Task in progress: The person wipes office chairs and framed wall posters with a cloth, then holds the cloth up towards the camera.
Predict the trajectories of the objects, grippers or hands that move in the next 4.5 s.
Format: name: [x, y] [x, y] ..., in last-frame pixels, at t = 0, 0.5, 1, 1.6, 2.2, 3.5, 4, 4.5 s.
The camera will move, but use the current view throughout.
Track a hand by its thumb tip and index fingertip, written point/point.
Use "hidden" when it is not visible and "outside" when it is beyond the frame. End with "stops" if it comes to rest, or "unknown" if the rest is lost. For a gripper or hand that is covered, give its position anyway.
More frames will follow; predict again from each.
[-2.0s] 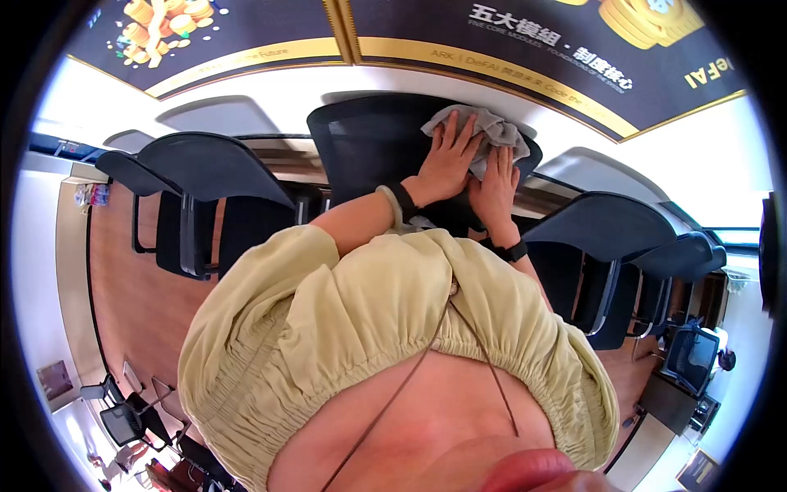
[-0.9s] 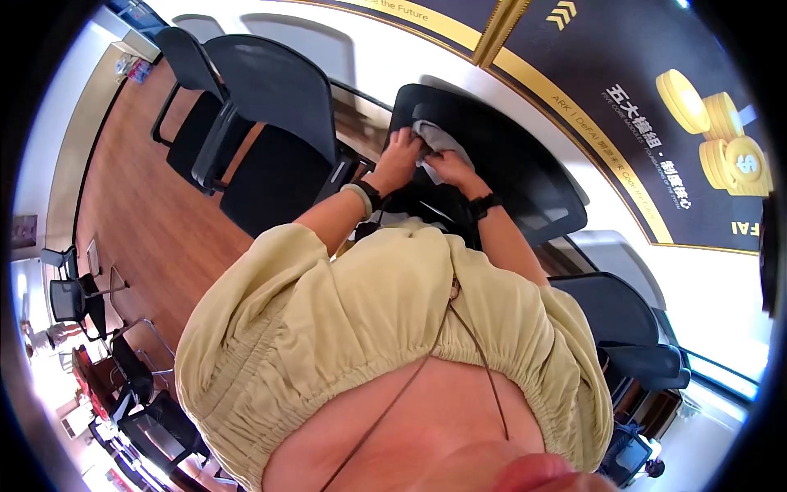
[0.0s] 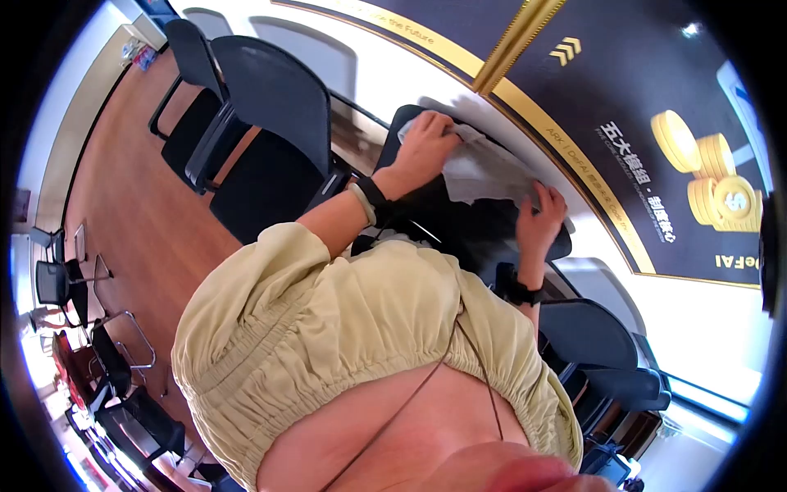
gray cleaning cloth: [482, 170] [425, 138] [417, 148] [464, 153] [452, 137] [412, 154] [468, 206] [531, 132]
left hand: [447, 148]/[456, 141] [401, 121]/[415, 113] [393, 110]/[407, 106] [394, 112]/[399, 97] [437, 141]/[420, 96] [391, 166]/[411, 141] [437, 208]/[464, 190] [507, 141]/[513, 93]
right hand: [527, 197]/[536, 184] [445, 156]/[461, 121] [482, 176]/[483, 158] [530, 214]/[538, 197] [485, 171]/[507, 147] [437, 168]/[435, 148] [511, 237]/[507, 226] [574, 206]/[584, 183]

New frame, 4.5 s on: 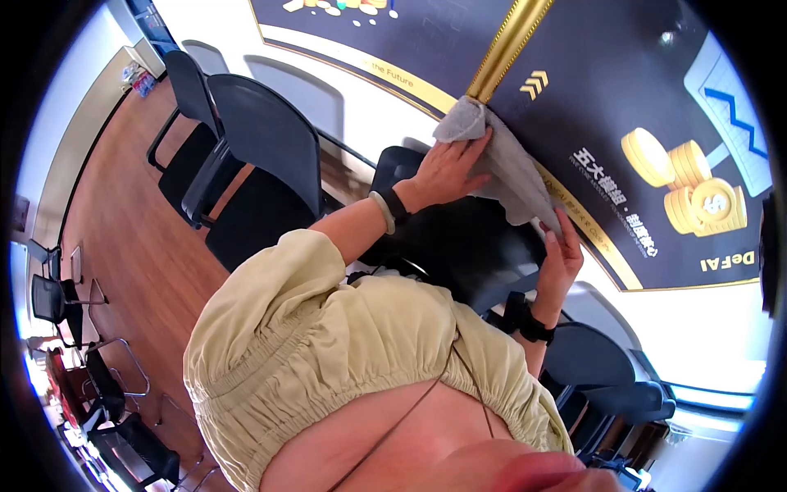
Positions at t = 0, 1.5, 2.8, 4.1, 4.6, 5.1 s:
gray cleaning cloth: [507, 166] [543, 1] [368, 139] [308, 122] [322, 258] [244, 342]
left hand: [485, 177]/[489, 130] [547, 33]/outside [375, 155]/[372, 117] [300, 127]/[312, 119] [331, 264]/[328, 246] [267, 352]/[257, 334]
right hand: [552, 233]/[561, 210] [546, 82]/[617, 43] [373, 189]/[387, 136] [295, 148]/[290, 108] [306, 310]/[318, 264] [259, 393]/[252, 362]

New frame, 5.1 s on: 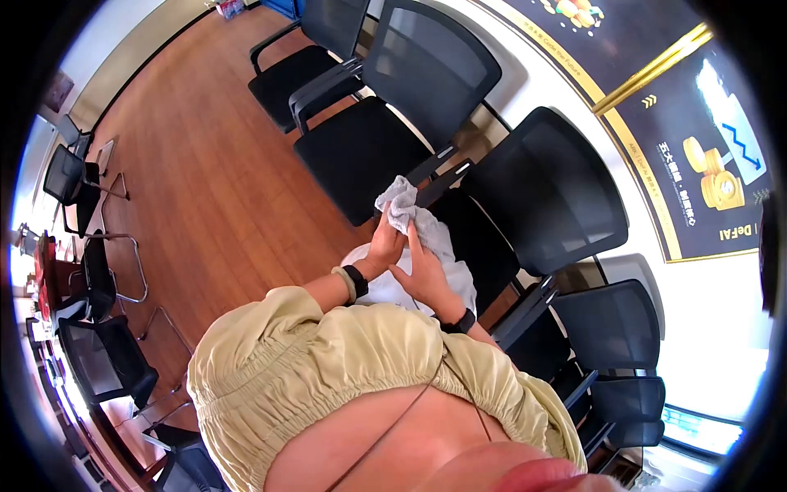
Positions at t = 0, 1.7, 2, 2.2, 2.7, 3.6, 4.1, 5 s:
gray cleaning cloth: [398, 203] [342, 115] hidden hidden hidden hidden hidden outside
left hand: [408, 226]/[409, 203] [296, 131]/[301, 132] [280, 166]/[282, 166] [271, 145]/[278, 148] [255, 86]/[255, 90] [350, 65]/[353, 73] [393, 37]/[398, 45] outside
right hand: [391, 266]/[415, 219] [374, 95]/[369, 96] [308, 187]/[313, 190] [287, 167]/[290, 172] [281, 147]/[283, 152] [432, 105]/[427, 112] [446, 72]/[443, 77] unknown

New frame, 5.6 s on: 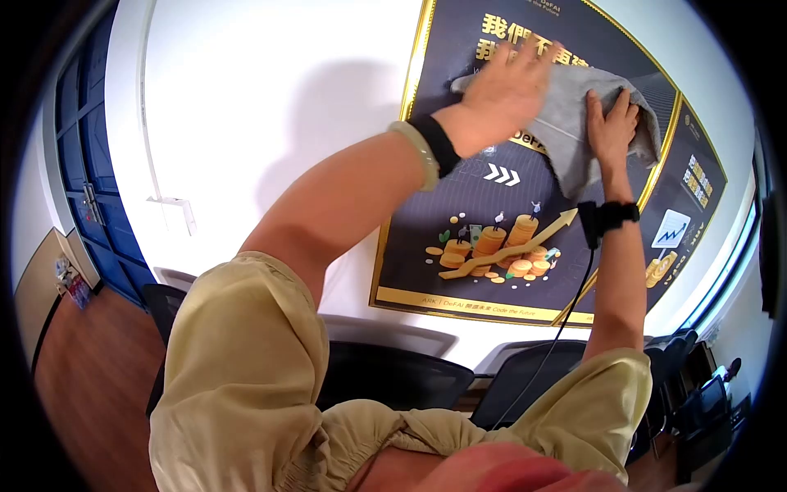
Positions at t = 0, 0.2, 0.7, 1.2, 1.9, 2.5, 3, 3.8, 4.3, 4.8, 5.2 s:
gray cleaning cloth: [568, 113] [589, 80] [530, 61] [628, 118] [523, 17] [450, 41] [423, 148] [403, 282] [430, 302] [519, 318] [526, 279]
left hand: [526, 90]/[541, 66] [548, 120]/[558, 80] [517, 103]/[492, 35] [597, 178]/[612, 129] [514, 42]/outside [441, 76]/[423, 24] [422, 199]/[403, 147] [389, 320]/[379, 281] [412, 342]/[409, 308] [489, 360]/[493, 327] [504, 319]/[506, 281]
right hand: [589, 92]/[627, 88] [582, 44]/[617, 38] outside [633, 86]/[658, 79] [529, 31]/[542, 2] [448, 44]/outside [417, 153]/[410, 114] [394, 297]/[391, 274] [427, 310]/[431, 286] [522, 323]/[546, 303] [543, 275]/[568, 247]

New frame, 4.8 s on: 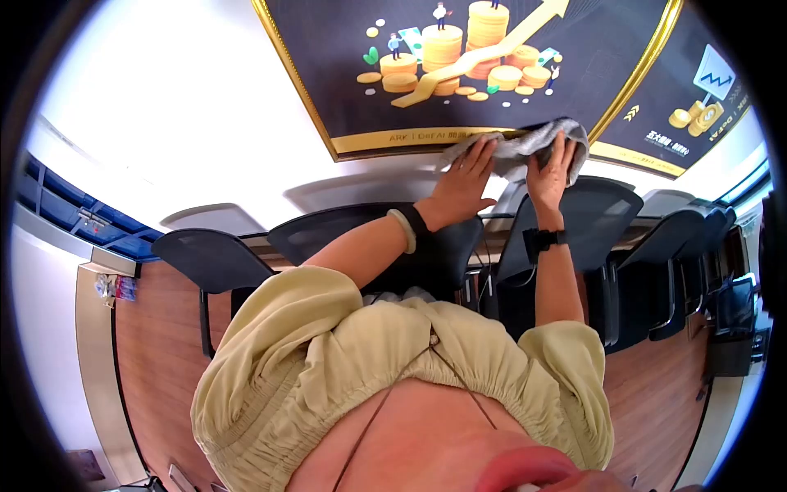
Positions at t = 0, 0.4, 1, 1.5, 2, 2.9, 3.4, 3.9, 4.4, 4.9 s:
gray cleaning cloth: [526, 148] [515, 94] [339, 70] [256, 89] [277, 79] outside hidden [488, 44] [434, 76] [449, 57]
left hand: [493, 204]/[492, 161] [498, 151]/[486, 99] [348, 114]/[303, 77] [277, 132]/[239, 97] [296, 118]/[252, 88] [373, 43]/outside unknown
right hand: [533, 154]/[560, 129] [542, 88]/[569, 49] [349, 63]/[341, 5] [265, 79]/[243, 35] [287, 84]/[274, 33] outside unknown

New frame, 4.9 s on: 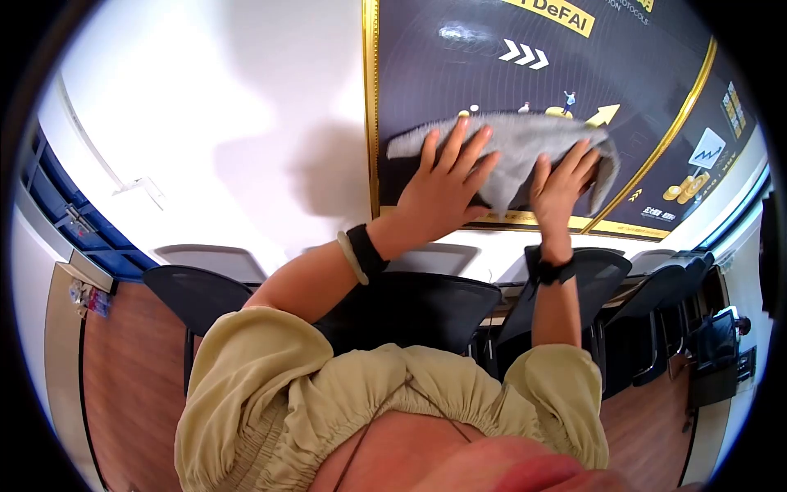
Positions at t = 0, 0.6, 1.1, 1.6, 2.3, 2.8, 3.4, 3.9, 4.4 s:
gray cleaning cloth: [516, 150] [578, 105] [564, 163] [514, 42] [489, 69] [548, 156] [450, 200] [341, 207] [328, 193]
left hand: [485, 215]/[496, 157] [558, 161]/[560, 100] [527, 214]/[551, 175] [483, 130]/[490, 54] [465, 154]/[470, 90] [506, 217]/[533, 169] [413, 247]/[418, 203] [328, 261]/[298, 228] [313, 272]/[282, 234]
right hand: [541, 154]/[586, 141] [595, 106]/[635, 75] [587, 165]/[620, 155] [558, 28]/outside [496, 69]/[490, 18] [575, 159]/[612, 143] [464, 213]/[508, 184] [365, 213]/[362, 178] [358, 198]/[361, 159]

